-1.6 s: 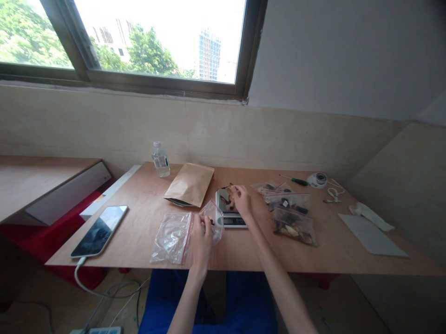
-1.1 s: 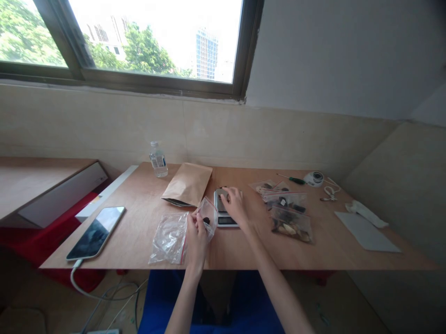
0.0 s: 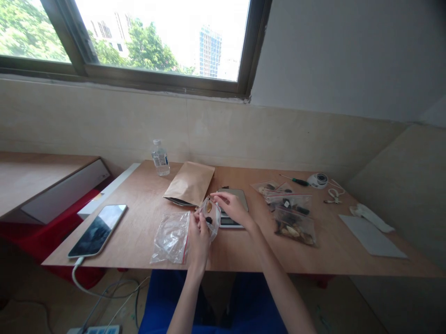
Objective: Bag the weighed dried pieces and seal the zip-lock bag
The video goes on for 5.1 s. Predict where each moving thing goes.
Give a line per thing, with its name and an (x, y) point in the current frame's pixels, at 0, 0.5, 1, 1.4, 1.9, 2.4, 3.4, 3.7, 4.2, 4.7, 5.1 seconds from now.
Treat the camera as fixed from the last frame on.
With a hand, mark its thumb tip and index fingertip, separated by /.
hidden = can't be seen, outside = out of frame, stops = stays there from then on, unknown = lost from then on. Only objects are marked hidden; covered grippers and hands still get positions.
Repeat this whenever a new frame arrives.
clear zip-lock bag: (210, 220) (203, 218) (209, 219) (184, 218) (191, 217) (199, 217) (206, 217) (209, 221) (209, 222) (209, 215) (215, 213)
left hand: (203, 214)/(206, 219) (195, 212)/(198, 214) (200, 213)/(205, 214) (170, 212)/(175, 218) (179, 211)/(183, 210) (187, 210)/(191, 209) (196, 211)/(199, 212) (199, 214)/(202, 214) (196, 215)/(200, 216) unknown
right hand: (216, 197)/(210, 197) (229, 211)/(225, 209) (222, 198)/(218, 191) (200, 211)/(194, 212) unknown

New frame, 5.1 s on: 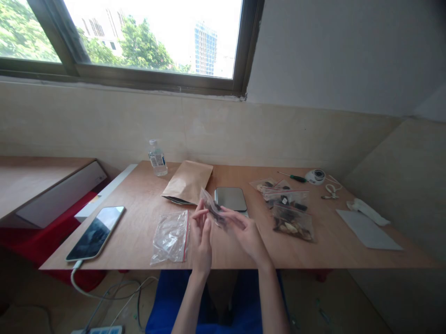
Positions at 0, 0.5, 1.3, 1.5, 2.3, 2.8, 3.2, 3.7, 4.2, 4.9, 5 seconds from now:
clear zip-lock bag: (213, 212) (220, 227) (223, 225) stops
left hand: (208, 219)/(209, 213) (202, 214)/(207, 215) (196, 212)/(202, 215) (198, 213)/(198, 213) (197, 214)/(198, 214) (210, 218)/(211, 216) (209, 219)/(210, 222) (206, 217)/(208, 219) (208, 217)/(208, 217) (211, 218)/(212, 218) (211, 218)/(211, 219)
right hand: (226, 219)/(219, 212) (235, 215)/(231, 207) (248, 211)/(242, 210) (249, 210)/(245, 210) (248, 211)/(244, 212) (252, 212)/(251, 214) (251, 212)/(250, 214) (248, 212)/(245, 211) (246, 212)/(244, 210) (242, 213)/(240, 212) (242, 213)/(240, 213)

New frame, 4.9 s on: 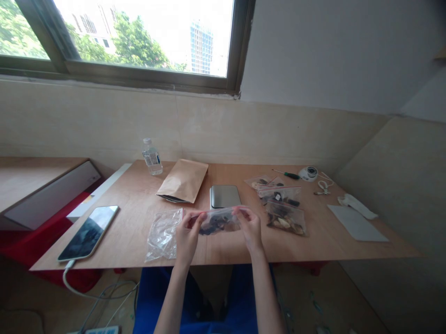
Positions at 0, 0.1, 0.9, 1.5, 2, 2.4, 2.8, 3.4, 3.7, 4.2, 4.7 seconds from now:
left hand: (204, 215)/(205, 216) (203, 215)/(204, 217) (207, 215)/(208, 215) (208, 216)/(209, 214) (208, 216)/(208, 215) (208, 215)/(208, 214) (209, 217)/(205, 208) (212, 219)/(213, 218) (211, 217)/(213, 217) (214, 220)/(216, 217) (215, 219)/(216, 219)
right hand: (235, 210)/(233, 209) (235, 210)/(233, 209) (232, 213)/(231, 215) (232, 212)/(230, 211) (231, 212)/(230, 214) (229, 216)/(228, 215) (227, 215)/(227, 217) (225, 214)/(224, 214) (225, 213)/(224, 214) (222, 215)/(222, 216) (221, 215)/(221, 215)

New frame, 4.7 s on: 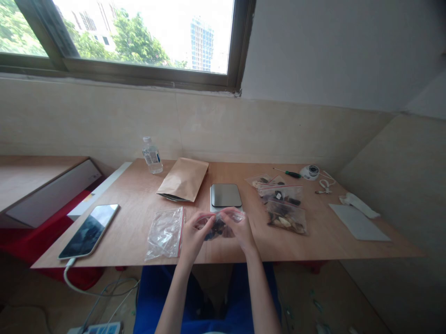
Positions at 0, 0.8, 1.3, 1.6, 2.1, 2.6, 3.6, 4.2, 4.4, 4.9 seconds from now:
clear zip-lock bag: (219, 225) (219, 224) (218, 224) (218, 224) (217, 224) (218, 225) (218, 225) (236, 222) (256, 221) (256, 226)
left hand: (215, 218)/(216, 218) (213, 217)/(214, 216) (215, 217)/(215, 217) (213, 217)/(214, 217) (214, 217)/(215, 217) (214, 217)/(215, 217) (210, 214)/(212, 219) (199, 210)/(213, 218) (194, 209)/(207, 215) (195, 209)/(206, 217)
right hand: (222, 214)/(222, 214) (220, 214)/(220, 214) (221, 214)/(222, 216) (219, 215)/(220, 215) (218, 215)/(219, 217) (217, 217)/(217, 217) (226, 211)/(220, 217) (254, 205)/(248, 204) (273, 208)/(268, 206) (273, 213)/(274, 206)

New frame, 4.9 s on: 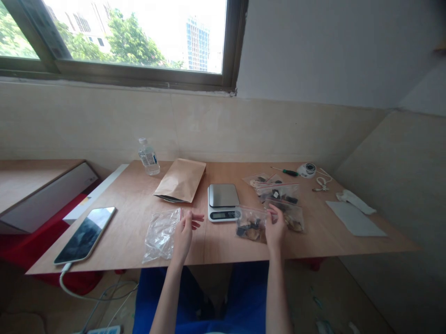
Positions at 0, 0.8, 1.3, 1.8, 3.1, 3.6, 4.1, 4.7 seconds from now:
clear zip-lock bag: (254, 225) (273, 217) (273, 217) (274, 217) (273, 221) stops
brown kraft paper pouch: (180, 181) (180, 181) (180, 181) (185, 175) (188, 189) (187, 194) (191, 190) (193, 178)
left hand: (192, 210)/(204, 218) (180, 212)/(179, 206) (186, 201)/(186, 195) (175, 198)/(175, 184) (200, 207)/(204, 208) (200, 210)/(207, 214) (203, 199)/(205, 198) (196, 189)/(197, 189)
right hand: (270, 212)/(271, 205) (282, 214)/(290, 205) (273, 213)/(273, 209) (277, 214)/(272, 208) unknown

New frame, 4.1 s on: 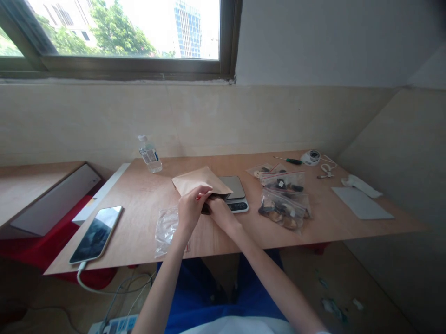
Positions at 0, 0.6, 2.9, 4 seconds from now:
brown kraft paper pouch: (200, 184) (199, 176) (194, 182) (187, 180)
handful of dried orange and dark slices: hidden (217, 194) (224, 183) (224, 183)
left hand: (209, 193)/(211, 192) (201, 183)/(202, 183) (196, 197)/(198, 196) (186, 193)/(186, 191)

